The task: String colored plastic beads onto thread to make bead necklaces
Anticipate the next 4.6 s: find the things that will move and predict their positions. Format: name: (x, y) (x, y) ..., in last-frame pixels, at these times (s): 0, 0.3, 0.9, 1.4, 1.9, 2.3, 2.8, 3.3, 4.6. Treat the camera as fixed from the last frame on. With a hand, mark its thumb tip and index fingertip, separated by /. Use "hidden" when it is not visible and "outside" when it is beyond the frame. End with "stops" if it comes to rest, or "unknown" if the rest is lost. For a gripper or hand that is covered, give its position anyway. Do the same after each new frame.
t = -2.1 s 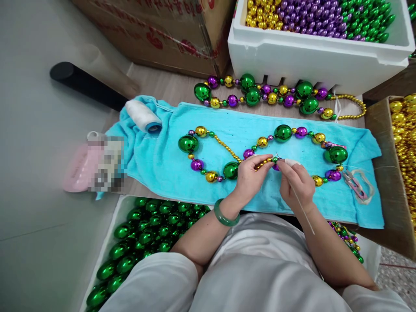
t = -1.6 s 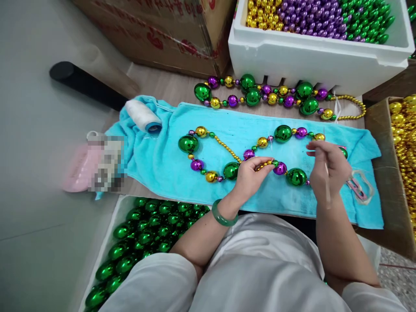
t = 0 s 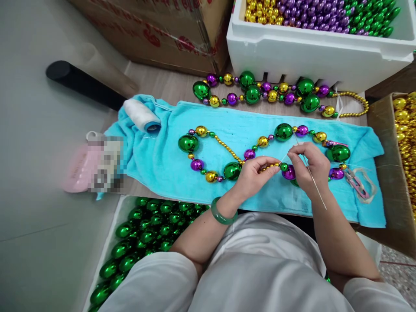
long thin beading needle: (311, 173) (322, 179) (343, 199) (343, 197) (339, 197) (334, 200) (339, 204) (310, 210) (299, 185)
right hand: (291, 155)/(288, 157) (306, 162)/(302, 148) (300, 177)/(293, 171) (299, 177)/(292, 171) (296, 177)/(290, 170) (297, 177)/(291, 170) (298, 180)/(290, 175) (288, 180)/(283, 171) (280, 171)/(276, 166)

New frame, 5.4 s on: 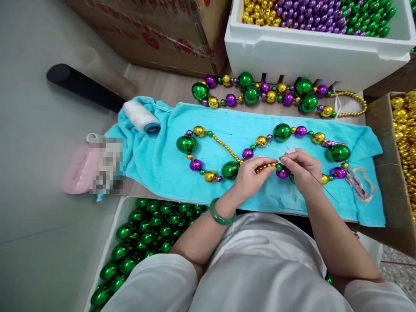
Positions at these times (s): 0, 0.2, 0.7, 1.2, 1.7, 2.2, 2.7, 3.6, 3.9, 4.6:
long thin beading needle: (311, 175) (315, 181) (314, 177) (306, 170) (324, 214) (324, 205) (321, 208) (314, 210) stops
left hand: (277, 168)/(279, 164) (277, 169)/(280, 166) (280, 175)/(279, 171) (276, 172)/(276, 166) stops
right hand: (282, 159)/(282, 163) (287, 160)/(286, 166) (282, 159)/(283, 163) (311, 151)/(291, 150) (289, 180)/(285, 174) (284, 180)/(280, 174) (284, 181)/(279, 175) stops

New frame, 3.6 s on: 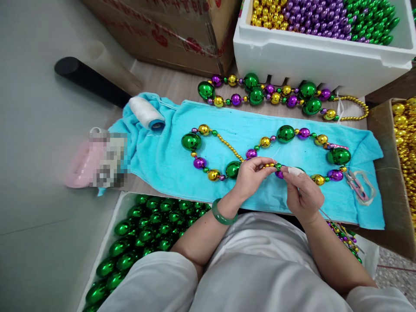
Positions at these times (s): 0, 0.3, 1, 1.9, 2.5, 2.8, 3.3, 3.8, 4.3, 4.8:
long thin beading needle: (318, 209) (318, 209) (320, 208) (324, 208) (325, 206) (324, 206) (329, 202) stops

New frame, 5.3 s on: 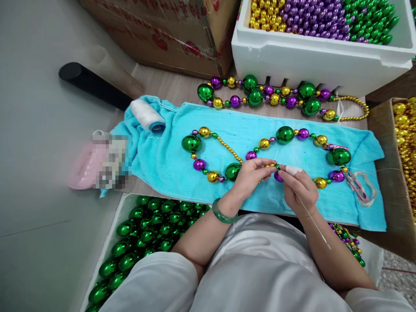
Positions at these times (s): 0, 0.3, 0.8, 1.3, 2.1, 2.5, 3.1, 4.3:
long thin beading needle: (306, 209) (327, 190) (317, 187) (320, 170) (359, 170) (356, 169) stops
left hand: (278, 169)/(277, 164) (279, 170)/(278, 166) (276, 168)/(276, 169) (276, 164)/(274, 167) (273, 164)/(271, 166) (270, 167)/(270, 170) (267, 161)/(267, 163) (261, 158)/(258, 161)
right hand: (285, 178)/(277, 173) (289, 172)/(285, 167) (287, 171)/(281, 166) (301, 159)/(293, 153) (341, 164)/(340, 160) (271, 163)/(268, 165) (288, 157)/(288, 161) (300, 143)/(304, 148)

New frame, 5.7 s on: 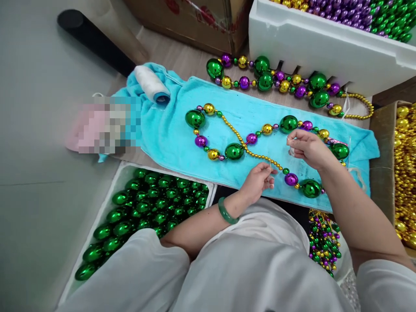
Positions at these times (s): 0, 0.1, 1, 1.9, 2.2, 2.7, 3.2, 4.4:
left hand: (275, 168)/(271, 171) (278, 170)/(276, 173) (273, 156)/(270, 161) (277, 164)/(274, 167) (287, 166)/(285, 165) (287, 164)/(286, 168) (286, 170)/(285, 176) (289, 166)/(283, 166)
right hand: (284, 145)/(290, 144) (286, 143)/(291, 143) (286, 149)/(291, 149) (282, 141)/(286, 141) (287, 136)/(290, 136) (286, 139)/(288, 141) (292, 141)/(295, 141) (266, 189)/(260, 192)

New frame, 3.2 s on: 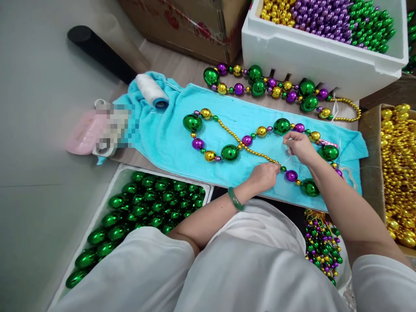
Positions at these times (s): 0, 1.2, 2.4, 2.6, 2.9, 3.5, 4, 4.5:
left hand: (279, 170)/(279, 176) (281, 166)/(276, 166) (278, 166)/(280, 168) (282, 166)/(284, 171) (287, 162)/(284, 170) (279, 156)/(271, 162) (285, 166)/(278, 162) (285, 165)/(277, 168)
right hand: (284, 142)/(287, 142) (259, 188)/(253, 191) (288, 134)/(290, 134) (287, 137)/(290, 137) (282, 139)/(288, 139) (285, 137)/(289, 137) (284, 137)/(286, 138) (268, 182)/(261, 184)

